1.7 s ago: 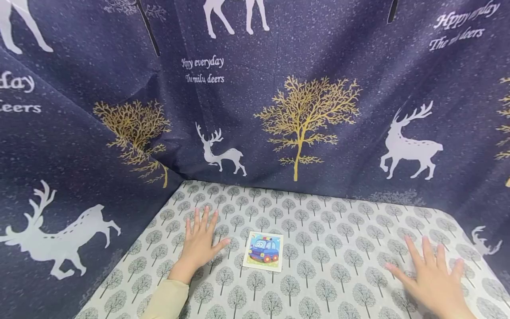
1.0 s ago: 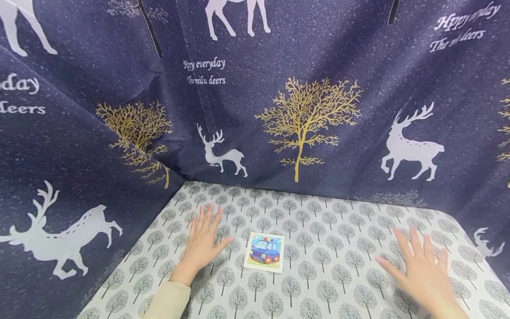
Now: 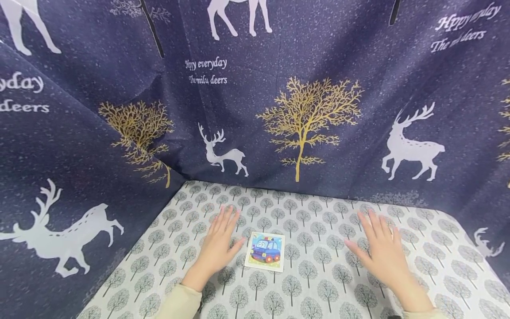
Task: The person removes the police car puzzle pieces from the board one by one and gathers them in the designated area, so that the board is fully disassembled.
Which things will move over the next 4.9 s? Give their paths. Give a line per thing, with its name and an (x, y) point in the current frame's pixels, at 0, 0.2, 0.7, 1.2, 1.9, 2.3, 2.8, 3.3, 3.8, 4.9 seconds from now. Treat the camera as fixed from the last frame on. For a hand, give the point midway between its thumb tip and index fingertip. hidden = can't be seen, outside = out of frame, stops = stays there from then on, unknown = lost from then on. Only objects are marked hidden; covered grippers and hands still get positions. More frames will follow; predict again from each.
left hand: (241, 226) (245, 229) (255, 241) unknown
right hand: (353, 227) (342, 223) (318, 215) (303, 208) (280, 214) (266, 223) (258, 231) stops

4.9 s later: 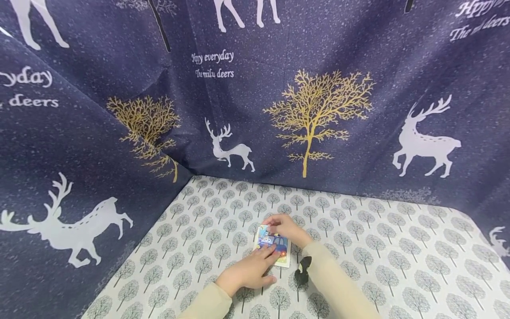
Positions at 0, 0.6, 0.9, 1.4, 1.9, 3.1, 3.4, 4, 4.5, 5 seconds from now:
light blue corner puzzle piece: (264, 232) (282, 224) (293, 225) (306, 229) stops
right hand: (264, 230) (283, 221) (295, 221) (308, 226) (309, 227) (305, 224) (295, 223) (274, 228) (267, 234) (268, 236)

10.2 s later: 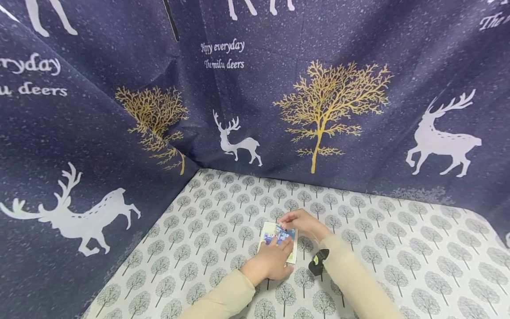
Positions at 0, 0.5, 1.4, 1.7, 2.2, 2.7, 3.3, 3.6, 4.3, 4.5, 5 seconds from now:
puzzle piece with police siren: (281, 226) (281, 222) (309, 215) (323, 220) (331, 226) (330, 228) stops
right hand: (280, 225) (281, 221) (309, 211) (324, 216) (331, 226) (332, 229) (333, 230) (326, 221) (292, 231) stops

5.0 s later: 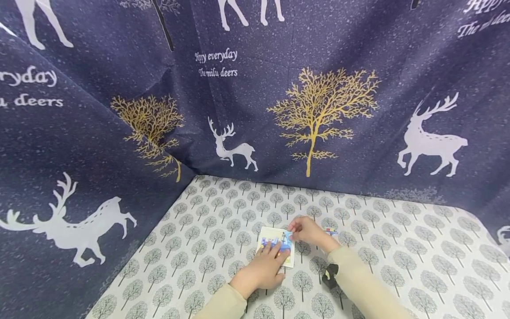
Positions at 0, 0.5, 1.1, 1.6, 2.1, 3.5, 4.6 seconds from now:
sky blue corner puzzle piece: (288, 236) (291, 231) (328, 223) (348, 232) stops
right hand: (290, 236) (292, 229) (329, 221) (350, 232) (352, 234) (298, 226) (269, 240)

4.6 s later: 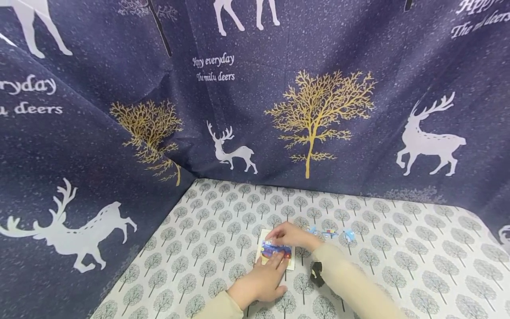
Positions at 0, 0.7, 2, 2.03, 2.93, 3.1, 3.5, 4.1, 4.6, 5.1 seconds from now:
puzzle piece with blue car hood: (267, 245) (267, 246) (267, 246) (267, 246) (289, 228) (299, 228) (311, 238) (314, 243) (314, 244) (315, 248)
right hand: (269, 243) (269, 245) (267, 243) (267, 243) (290, 225) (300, 225) (313, 238) (318, 246) (317, 246) (293, 239)

